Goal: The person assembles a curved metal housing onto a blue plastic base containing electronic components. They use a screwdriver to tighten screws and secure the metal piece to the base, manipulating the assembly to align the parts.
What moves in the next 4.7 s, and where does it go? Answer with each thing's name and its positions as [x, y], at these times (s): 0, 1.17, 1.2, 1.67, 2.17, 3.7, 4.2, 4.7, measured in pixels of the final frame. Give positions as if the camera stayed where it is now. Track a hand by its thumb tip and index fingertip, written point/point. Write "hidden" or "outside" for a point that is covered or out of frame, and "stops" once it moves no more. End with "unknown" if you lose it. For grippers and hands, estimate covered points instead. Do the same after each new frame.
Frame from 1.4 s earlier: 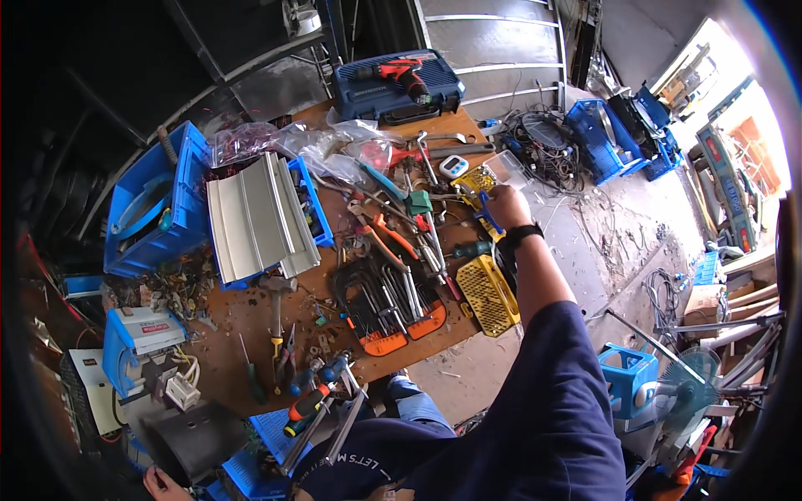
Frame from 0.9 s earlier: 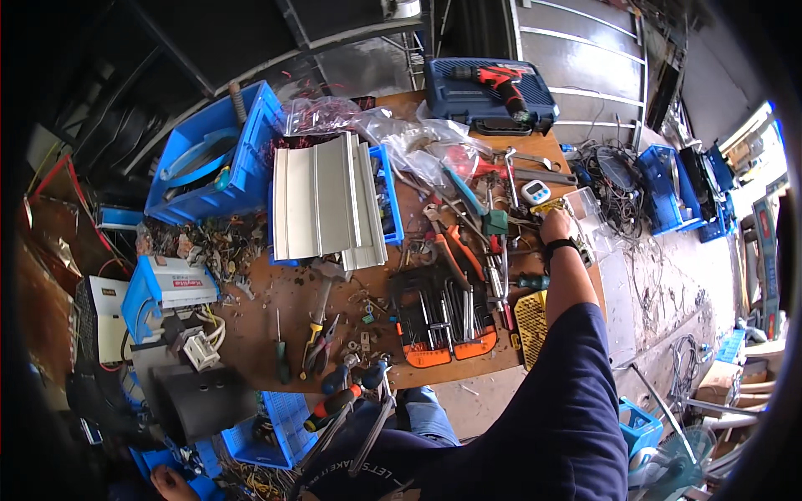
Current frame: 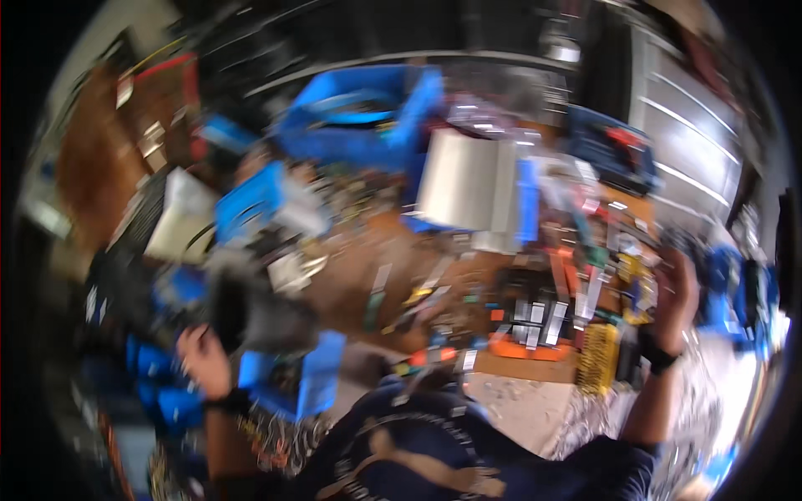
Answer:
left hand: [208, 337]/[203, 328] [213, 341]/[215, 342] [214, 342]/[216, 342] [221, 345]/[222, 346] [221, 348]/[221, 349] unknown
right hand: [659, 275]/[665, 248] [331, 259]/[338, 265] [331, 260]/[339, 266] [325, 261]/[328, 268] [323, 257]/[327, 265] [675, 315]/[672, 311] [642, 282]/[640, 284] [624, 272]/[625, 273]

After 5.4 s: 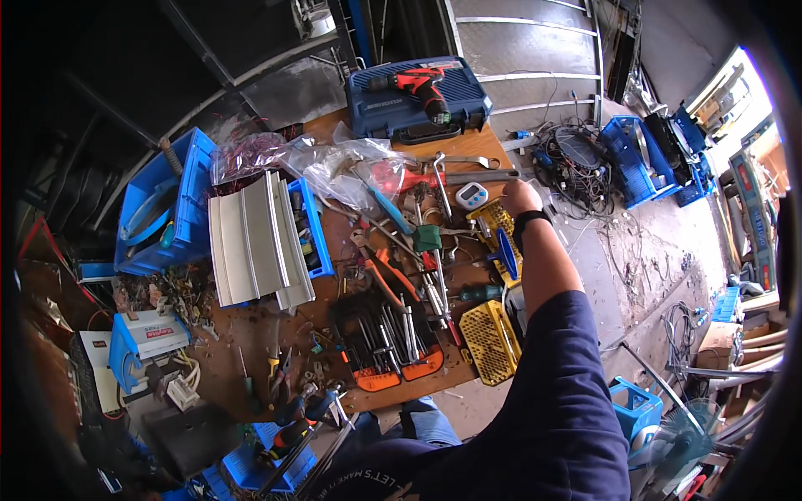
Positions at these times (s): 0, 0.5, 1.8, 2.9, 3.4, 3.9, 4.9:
left hand: [155, 494]/[154, 493] [161, 497]/[162, 498] [158, 477]/[157, 461] [172, 473]/[170, 469] [173, 469]/[173, 464] [166, 465]/[170, 459] [168, 482]/[165, 476]
right hand: [506, 196]/[507, 195] [507, 191]/[509, 189] [163, 481]/[145, 477] [198, 367]/[205, 367] [197, 372]/[204, 375] [199, 371]/[208, 375] [215, 367]/[216, 361]

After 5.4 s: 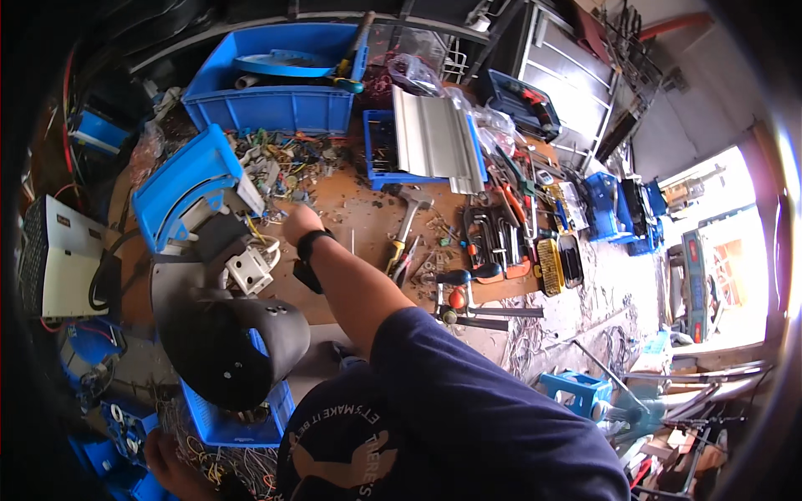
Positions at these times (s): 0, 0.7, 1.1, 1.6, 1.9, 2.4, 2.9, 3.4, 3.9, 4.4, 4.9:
small steel socket: hidden hidden [476, 265] [473, 304] [494, 300] [522, 267] [537, 270] [551, 273] hidden hidden hidden
steel sliding T-handle wrench: hidden hidden [517, 252] [506, 238] [499, 236] [533, 225] [551, 251] [595, 242] [550, 270] [539, 271] [590, 212]
left hand: [160, 440]/[153, 429] [395, 289]/[406, 226] [475, 260]/[474, 252] [464, 292]/[479, 289] [484, 283]/[499, 283] [517, 250]/[529, 257] [567, 276]/[554, 269] [562, 276]/[545, 297] [564, 268]/[554, 280] [544, 271]/[542, 261] [461, 285]/[461, 277]
right hand: [287, 230]/[289, 229] [493, 313]/[478, 288] [524, 230]/[524, 226] [493, 253]/[494, 246] [491, 248]/[490, 244] [539, 244]/[541, 231] [570, 259]/[562, 259] [597, 245]/[595, 239] [561, 277]/[565, 259] [552, 273]/[556, 253] [583, 213]/[581, 215]

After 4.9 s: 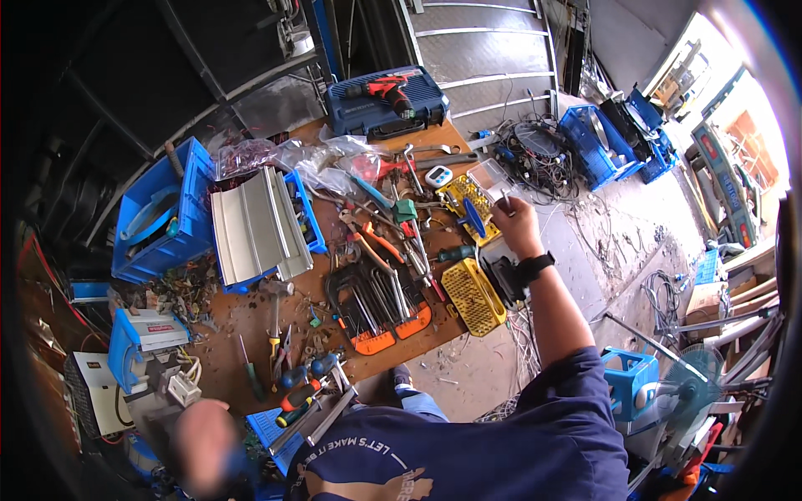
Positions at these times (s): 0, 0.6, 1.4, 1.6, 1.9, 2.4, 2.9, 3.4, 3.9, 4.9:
small steel socket: hidden hidden hidden hidden [213, 422] [200, 395] [168, 453] [176, 451] [184, 450] [156, 379]
steel sliding T-handle wrench: [506, 202] [482, 174] [494, 158] [497, 153] [504, 144] [330, 278] [159, 436] [176, 455] [183, 439] [157, 380]
left hand: [219, 418]/[222, 409] [221, 455]/[226, 443] [223, 450]/[230, 443] [220, 448]/[227, 440] [212, 425]/[218, 412] [182, 391]/[205, 385] [156, 449]/[163, 442] [159, 451]/[167, 449] [171, 443]/[182, 445] [139, 443]/[136, 439]
right hand: [493, 210]/[496, 211] [482, 184]/[483, 185] [479, 189]/[482, 187] [479, 187]/[487, 185] [501, 154]/[497, 160] [339, 293]/[329, 279] [171, 462]/[165, 448] [187, 469]/[172, 458] [194, 457]/[181, 444] [151, 371]/[159, 380]

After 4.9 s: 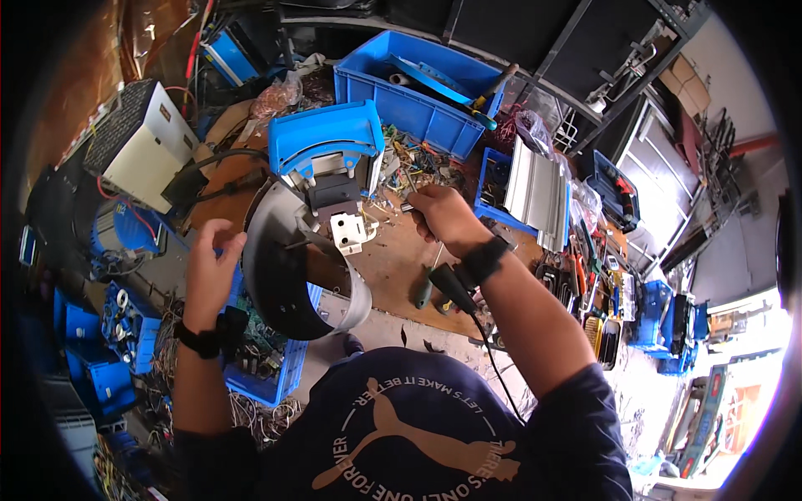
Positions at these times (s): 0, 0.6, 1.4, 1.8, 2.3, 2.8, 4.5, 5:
curved dark metal housing: [291, 276] [291, 276] [288, 290] [294, 291] [291, 295] stops
small steel socket: [406, 208] [372, 233] [368, 238] [371, 235] [369, 237] [367, 236] hidden [367, 236]
steel sliding T-handle wrench: [415, 212] [392, 224] [375, 234] [379, 232] [377, 235] [374, 234] [374, 220] [379, 233]
left hand: [243, 240]/[233, 229] [253, 246]/[231, 213] [265, 251]/[246, 212] [263, 257]/[241, 215] [261, 255]/[241, 220] [257, 254]/[249, 239] [251, 256]/[247, 246] [252, 257]/[246, 246]
right hand: [412, 197]/[414, 213] [384, 230]/[384, 244] [377, 229]/[378, 236] [379, 227]/[380, 234] [380, 227]/[379, 243] [376, 230]/[373, 245] [371, 219]/[375, 228] [379, 236]/[376, 230]

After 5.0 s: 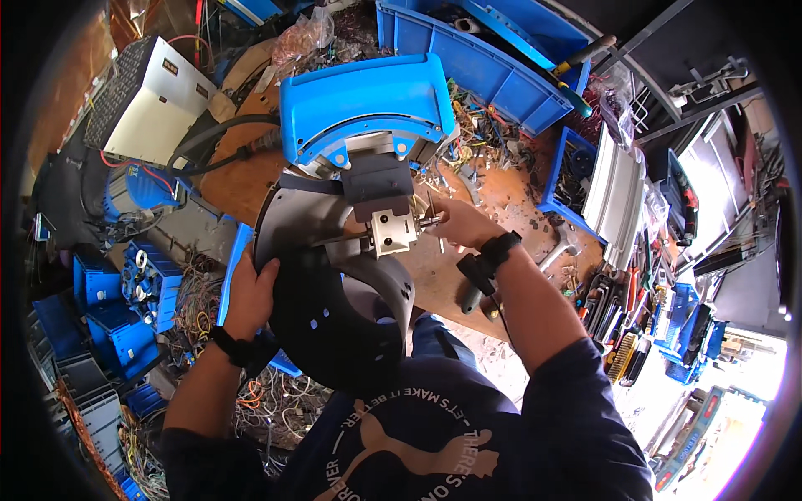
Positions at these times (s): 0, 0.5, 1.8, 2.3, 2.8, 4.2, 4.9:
right hand: [435, 228]/[431, 216] [443, 235]/[443, 228] [441, 225]/[435, 219] [428, 215]/[434, 236] [427, 216]/[428, 230] [432, 246]/[434, 243] [435, 249]/[441, 246]

